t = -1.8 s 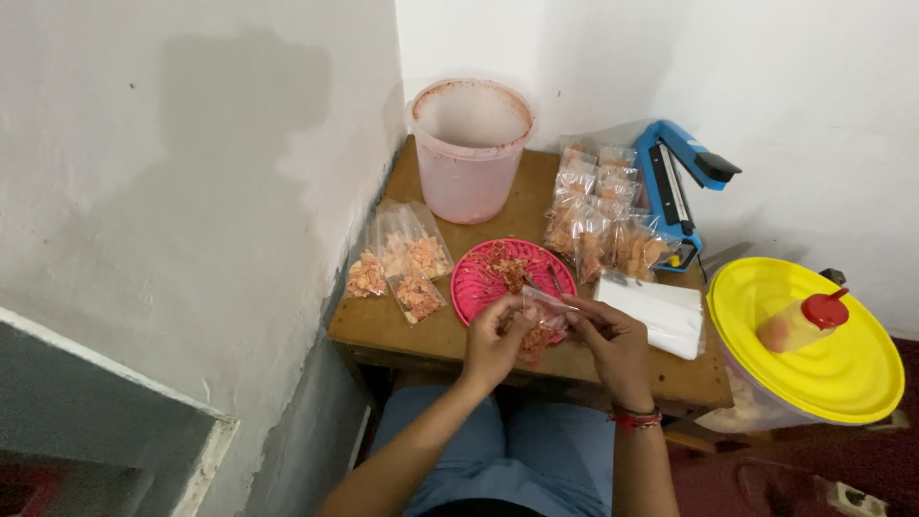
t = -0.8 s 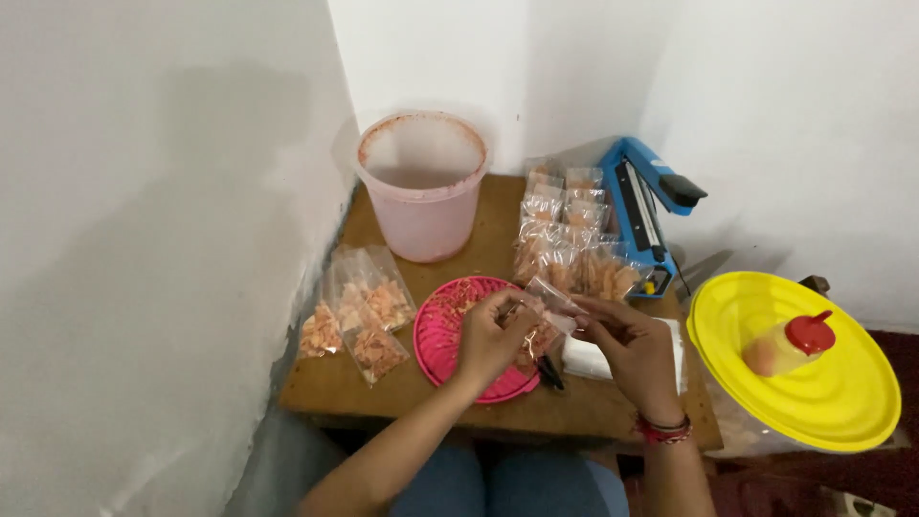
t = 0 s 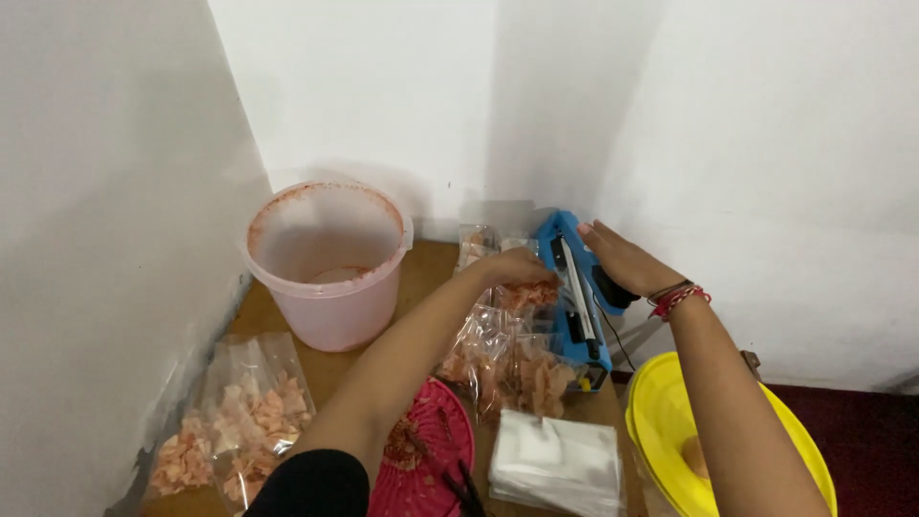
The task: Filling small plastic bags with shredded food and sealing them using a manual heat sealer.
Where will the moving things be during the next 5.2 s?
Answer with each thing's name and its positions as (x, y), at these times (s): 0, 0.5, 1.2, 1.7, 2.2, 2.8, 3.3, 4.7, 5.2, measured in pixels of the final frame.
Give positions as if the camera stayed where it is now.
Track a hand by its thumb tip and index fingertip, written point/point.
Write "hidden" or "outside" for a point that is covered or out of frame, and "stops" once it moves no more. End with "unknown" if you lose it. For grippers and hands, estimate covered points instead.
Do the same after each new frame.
small clear plastic bag of shredded food: (531, 294) (538, 269) (542, 262) (547, 258) (546, 258) (548, 262) (548, 261) (549, 262) (528, 283)
blue manual heat sealer: (580, 294) (578, 264) (577, 258) (581, 253) (583, 254) (584, 255) (584, 254) (595, 257) (598, 262)
left hand: (563, 282)/(548, 283) (573, 255)/(551, 261) (576, 252)/(557, 255) (577, 245)/(565, 249) (576, 246)/(564, 249) (579, 249)/(566, 253) (579, 247)/(566, 252) (564, 247)/(553, 254) (521, 282)/(524, 279)
right hand: (575, 216)/(585, 222) (565, 210)/(579, 215) (567, 230)/(577, 223) (558, 253)/(582, 227) (557, 252)/(583, 226) (558, 254)/(583, 227) (557, 251)/(584, 226) (589, 196)/(591, 208) (572, 270)/(565, 260)

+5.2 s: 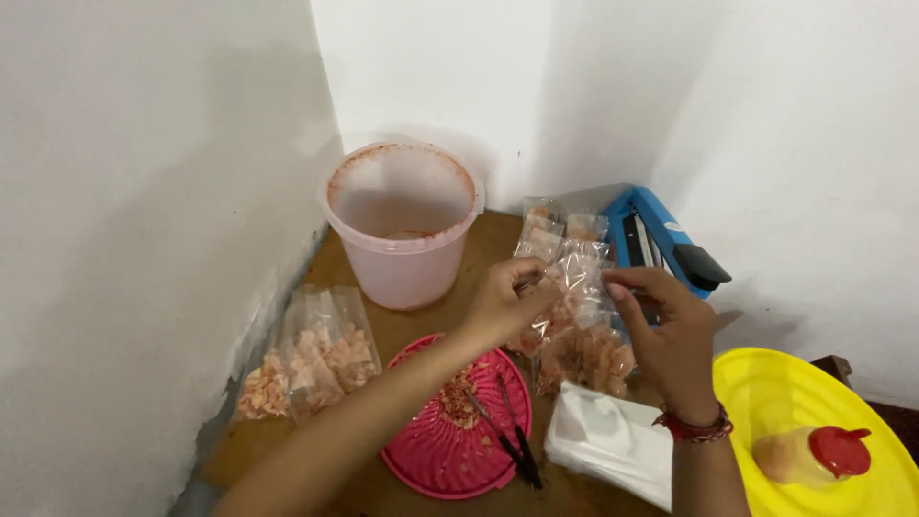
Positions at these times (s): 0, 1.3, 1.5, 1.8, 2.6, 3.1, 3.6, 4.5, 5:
small clear plastic bag of shredded food: (566, 294) (474, 399) (465, 404) (458, 396) (552, 348) (546, 356) (546, 352) (547, 343) (547, 343)
small clear plastic bag of shredded food: (314, 391) (314, 391) (314, 391) (314, 391) (314, 391) (312, 435) (431, 381) (539, 279) (535, 272)
left hand: (559, 293)/(562, 290) (486, 408)/(481, 383) (471, 405)/(473, 385) (453, 395)/(455, 377) (283, 406)/(232, 402) (292, 416)/(271, 423) (425, 389)/(415, 364) (533, 233)/(539, 234) (527, 243)/(535, 245)
right hand: (614, 286)/(607, 274) (513, 389)/(509, 371) (516, 386)/(514, 378) (513, 369)/(506, 364) (567, 317)/(552, 303) (562, 325)/(554, 307) (468, 360)/(456, 331) (578, 231)/(570, 225) (569, 234)/(641, 149)

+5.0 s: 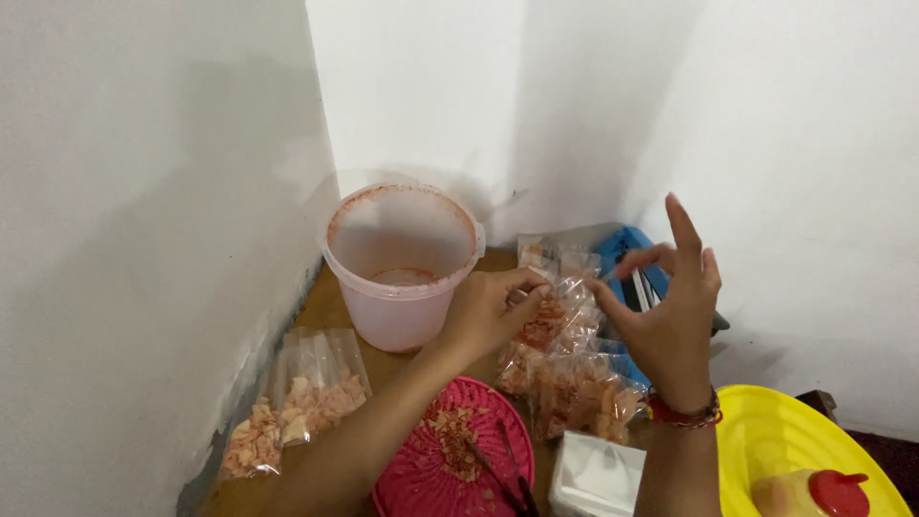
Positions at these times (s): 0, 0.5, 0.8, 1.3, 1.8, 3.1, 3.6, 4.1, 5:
left hand: (547, 289)/(554, 289) (536, 285)/(546, 286) (538, 272)/(548, 268) (525, 272)/(536, 272) (543, 281)/(545, 272) (551, 298)/(545, 284) (550, 294)/(546, 285) (543, 291)/(541, 287) (543, 296)/(539, 292)
right hand: (592, 282)/(667, 202) (562, 302)/(665, 208) (576, 281)/(578, 266) (599, 282)/(584, 269) (592, 293)/(582, 270) (583, 293)/(590, 264) (578, 298)/(586, 264) (588, 280)/(584, 263) (613, 275)/(611, 267)

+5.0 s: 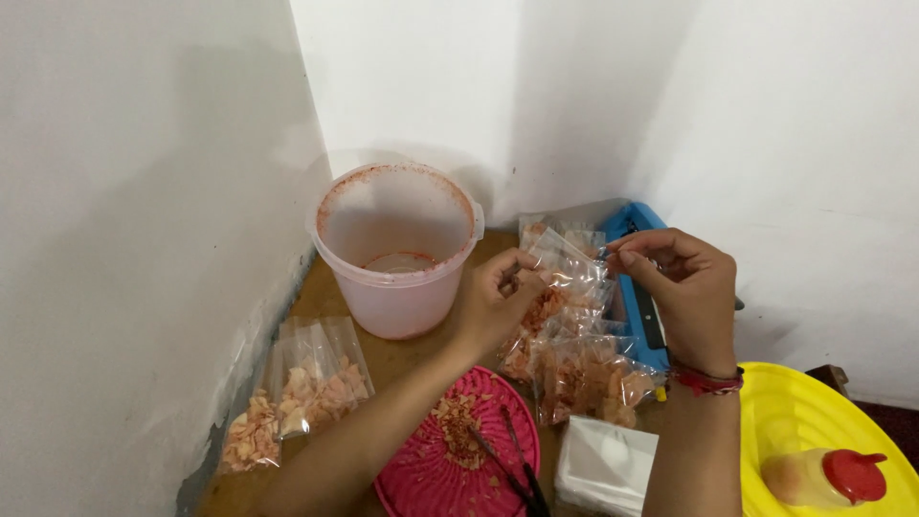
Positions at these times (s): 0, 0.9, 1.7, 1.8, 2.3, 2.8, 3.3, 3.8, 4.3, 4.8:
small clear plastic bag of shredded food: (556, 289) (554, 290) (567, 298) (584, 297) (597, 287) stops
blue manual heat sealer: (642, 286) (642, 286) (642, 286) (642, 286) (665, 283) (656, 283) (651, 286) (643, 281) stops
left hand: (545, 280)/(541, 275) (543, 281)/(538, 274) (567, 286)/(563, 289) (593, 275)/(589, 264) (634, 279)/(607, 288) (635, 277)/(611, 286) (640, 275)/(609, 281) (641, 274)/(616, 276) stops
right hand: (620, 255)/(618, 247) (618, 250)/(619, 254) (772, 237)/(748, 249) (781, 234)/(750, 229) (700, 248)/(675, 251) (682, 282)/(666, 268) (661, 262)/(670, 272) (657, 257)/(673, 249) (631, 253)/(659, 249) (628, 252)/(657, 248)

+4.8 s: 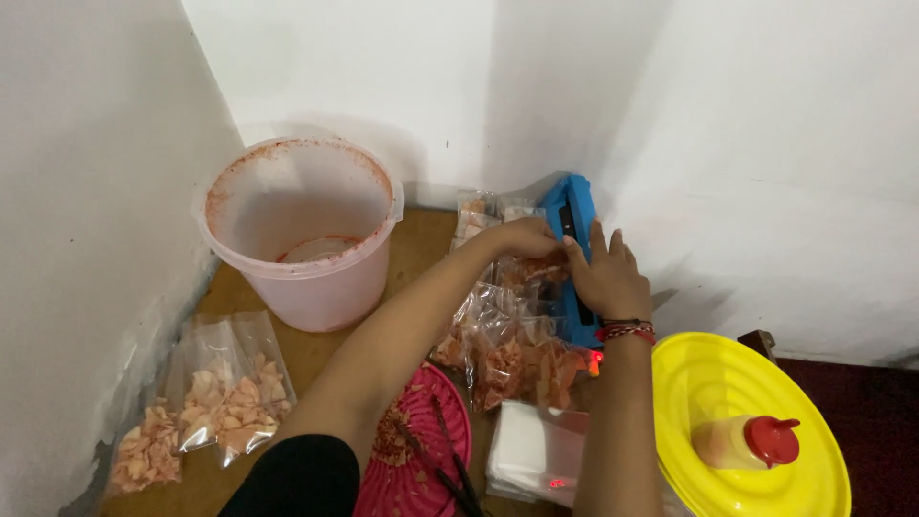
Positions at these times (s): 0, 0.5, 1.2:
right hand: (563, 232)/(596, 226) (566, 233)/(597, 226) (652, 197)/(636, 192)

